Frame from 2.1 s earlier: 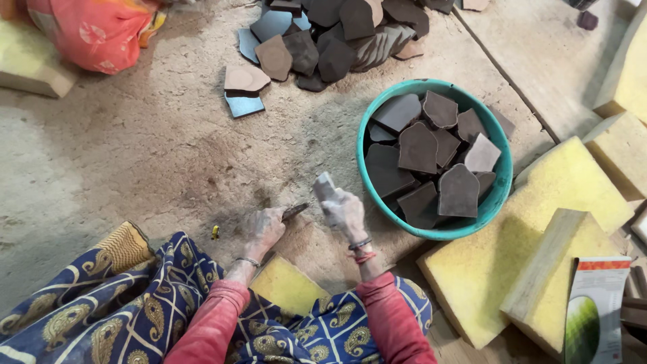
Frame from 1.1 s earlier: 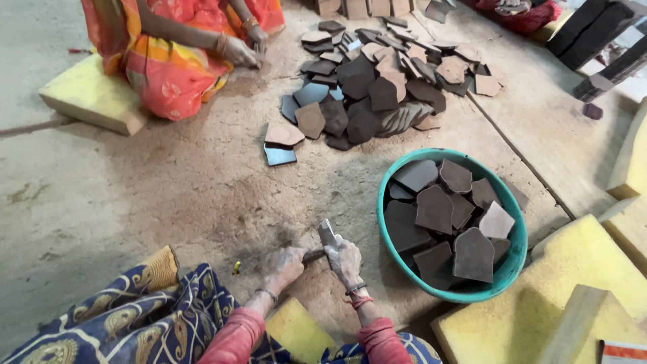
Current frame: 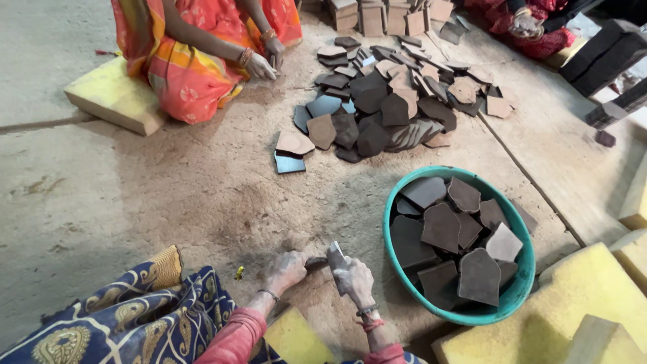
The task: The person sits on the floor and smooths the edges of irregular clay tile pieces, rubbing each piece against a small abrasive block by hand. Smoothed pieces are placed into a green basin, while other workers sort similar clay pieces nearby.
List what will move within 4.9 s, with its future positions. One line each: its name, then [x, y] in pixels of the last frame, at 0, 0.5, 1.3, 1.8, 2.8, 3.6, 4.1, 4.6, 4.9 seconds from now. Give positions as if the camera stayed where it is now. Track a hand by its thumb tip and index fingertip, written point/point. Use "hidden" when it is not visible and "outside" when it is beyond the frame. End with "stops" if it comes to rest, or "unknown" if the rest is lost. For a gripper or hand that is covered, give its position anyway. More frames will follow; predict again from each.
small grey abrasive block: [338, 262] [338, 261] [352, 263] [334, 258] [345, 257] [342, 255] [334, 254] [330, 248] [327, 254]
left hand: [304, 264]/[308, 260] [305, 263]/[309, 259] [302, 273]/[310, 270] [300, 272]/[308, 267] [331, 274]/[331, 262] [326, 269]/[331, 259] [325, 265]/[332, 260] [326, 269]/[332, 265] [322, 264]/[326, 256]
right hand: [336, 269]/[344, 266] [335, 263]/[341, 264] [349, 272]/[357, 270] [330, 266]/[338, 264] [342, 267]/[344, 264] [340, 266]/[346, 268] [336, 266]/[341, 269] [333, 262]/[337, 263] [332, 265]/[335, 269]

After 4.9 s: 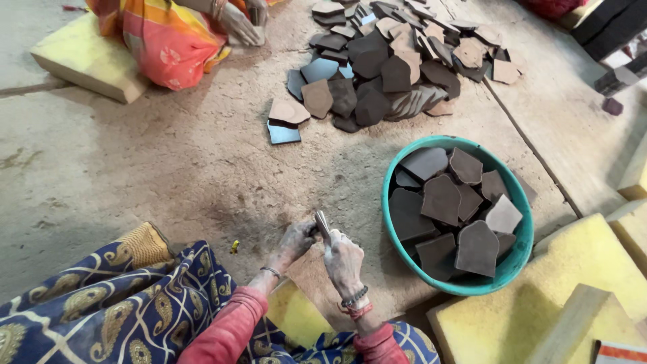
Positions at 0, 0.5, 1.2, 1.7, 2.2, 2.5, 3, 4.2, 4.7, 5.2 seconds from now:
small grey abrasive block: [323, 226] [326, 231] [331, 230] [324, 230] [320, 246] [351, 227] [321, 235] [324, 232] stops
grey-brown clay tile: [313, 231] [313, 228] [309, 237] [312, 241] [301, 232] [307, 233] [303, 240] [310, 242] stops
left hand: [319, 236]/[322, 228] [313, 235]/[322, 224] [314, 241]/[316, 233] [317, 242]/[317, 238] [306, 241]/[309, 231] [310, 240]/[313, 230] [311, 243]/[313, 237] [319, 247]/[323, 238] [318, 245]/[321, 240] [314, 242]/[320, 235]
right hand: [328, 237]/[332, 242] [332, 244]/[336, 246] [329, 240]/[331, 235] [325, 240]/[330, 239] [325, 253]/[331, 250] [347, 235]/[349, 230] [318, 244]/[318, 239] [323, 244]/[327, 241] stops

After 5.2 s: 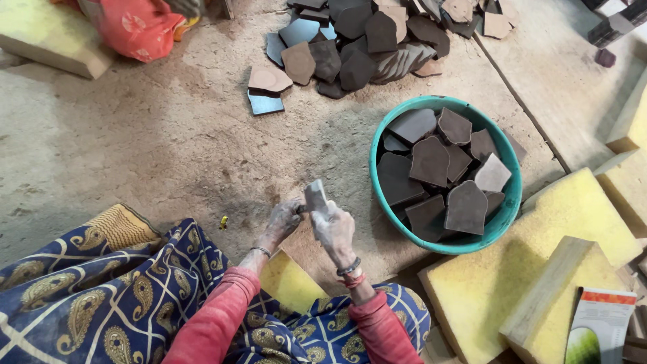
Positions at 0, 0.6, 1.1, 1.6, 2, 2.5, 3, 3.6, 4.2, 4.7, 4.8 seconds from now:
small grey abrasive block: [316, 200] [304, 195] [351, 192] [322, 201] [316, 202] [306, 202] [321, 201] [314, 195] [311, 201] [302, 201] [308, 207]
grey-brown clay tile: [301, 209] [301, 207] [307, 208] [296, 206] [300, 208] [294, 208] [291, 211] [295, 215] [285, 214] stops
left hand: [304, 213]/[310, 205] [308, 210]/[309, 205] [305, 211]/[317, 204] [301, 211]/[305, 201] [308, 212]/[310, 205] [303, 213]/[305, 207] [285, 218]/[292, 205] [290, 217]/[298, 209] [280, 221]/[284, 211] [284, 220]/[287, 209] [282, 217]/[286, 206]
right hand: [315, 212]/[320, 211] [306, 212]/[312, 213] [347, 200]/[351, 200] [319, 209]/[321, 206] [312, 211]/[315, 206] [307, 211]/[313, 213] [319, 206]/[318, 207] [313, 202]/[319, 204] [307, 210]/[310, 207] [302, 210]/[312, 211] [309, 215]/[315, 213]

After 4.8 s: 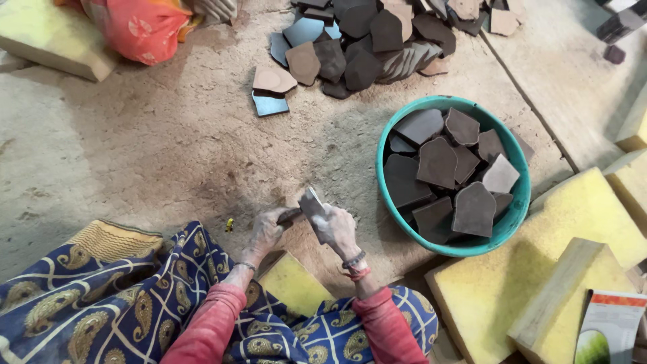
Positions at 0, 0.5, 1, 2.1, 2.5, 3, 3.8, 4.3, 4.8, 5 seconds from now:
small grey abrasive block: [313, 208] [316, 204] [316, 205] [309, 215] [303, 227] [319, 206] [339, 222] [340, 221] [332, 203] [334, 197]
grey-brown clay tile: [290, 215] [291, 215] [290, 210] [446, 171] [452, 180] stops
brown pointed clay tile: [274, 80] [274, 80] [274, 80] [274, 80] [274, 80] [274, 80] [277, 85] [271, 101] [223, 165] [249, 170]
dark glossy pointed clay tile: [270, 104] [270, 104] [270, 104] [270, 104] [270, 104] [270, 104] [280, 108] [247, 120] [191, 175] [195, 179]
left hand: [287, 218]/[291, 207] [282, 222]/[290, 211] [290, 218]/[291, 204] [411, 168]/[399, 154] [282, 185]/[287, 181] [284, 198]/[288, 195] [298, 121]/[282, 85] [279, 117]/[272, 96] [226, 183]/[218, 171] [242, 162]/[240, 159]
right hand: [314, 216]/[320, 213] [313, 212]/[323, 211] [317, 213]/[323, 211] [318, 227]/[321, 222] [309, 234]/[313, 230] [318, 210]/[323, 206] [347, 221]/[344, 221] [346, 218]/[342, 221] [336, 198]/[335, 199] [333, 193]/[333, 200]

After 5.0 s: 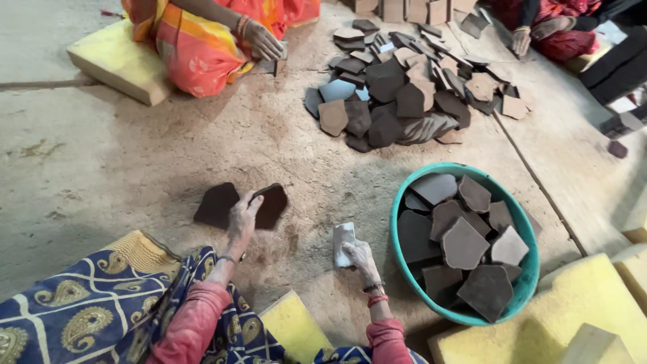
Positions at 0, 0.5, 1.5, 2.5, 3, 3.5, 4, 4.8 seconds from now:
small grey abrasive block: [344, 245] [349, 241] [342, 237] [300, 241] [313, 220] [317, 217] [318, 224] [315, 250]
brown pointed clay tile: [269, 205] [314, 235] [306, 238] [308, 232] [302, 238] [304, 236] [304, 238] [307, 231]
left hand: [263, 197]/[260, 194] [306, 238]/[297, 224] [301, 244]/[301, 239] [294, 248]/[299, 252] [294, 242]/[299, 246] stops
right hand: [343, 240]/[342, 247] [348, 239]/[351, 242] [344, 235]/[343, 231] [306, 266]/[303, 243] [318, 240]/[313, 223] [318, 232]/[317, 216] [323, 244]/[321, 228] [317, 271]/[317, 258]

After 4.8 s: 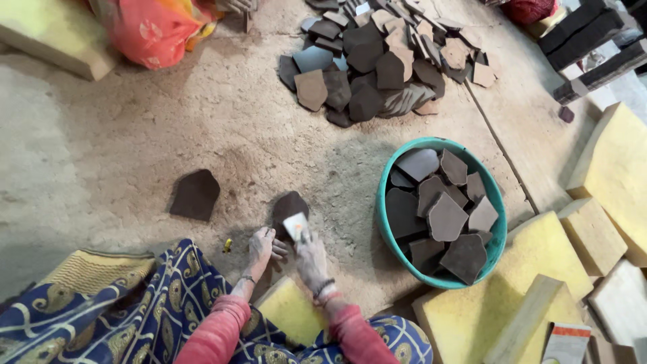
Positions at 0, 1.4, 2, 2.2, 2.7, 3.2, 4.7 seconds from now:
small grey abrasive block: [296, 227] [296, 199] [283, 199] [288, 192] [290, 189] [291, 195] [284, 221]
brown pointed clay tile: [289, 210] [284, 219] [279, 219] [281, 216] [285, 213] [284, 216] [292, 208]
right hand: [301, 247]/[299, 235] [300, 220]/[298, 204] [290, 219]/[286, 199] [291, 214]/[288, 198] [294, 206]/[292, 191] [297, 216]/[293, 202] [293, 242]/[286, 220]

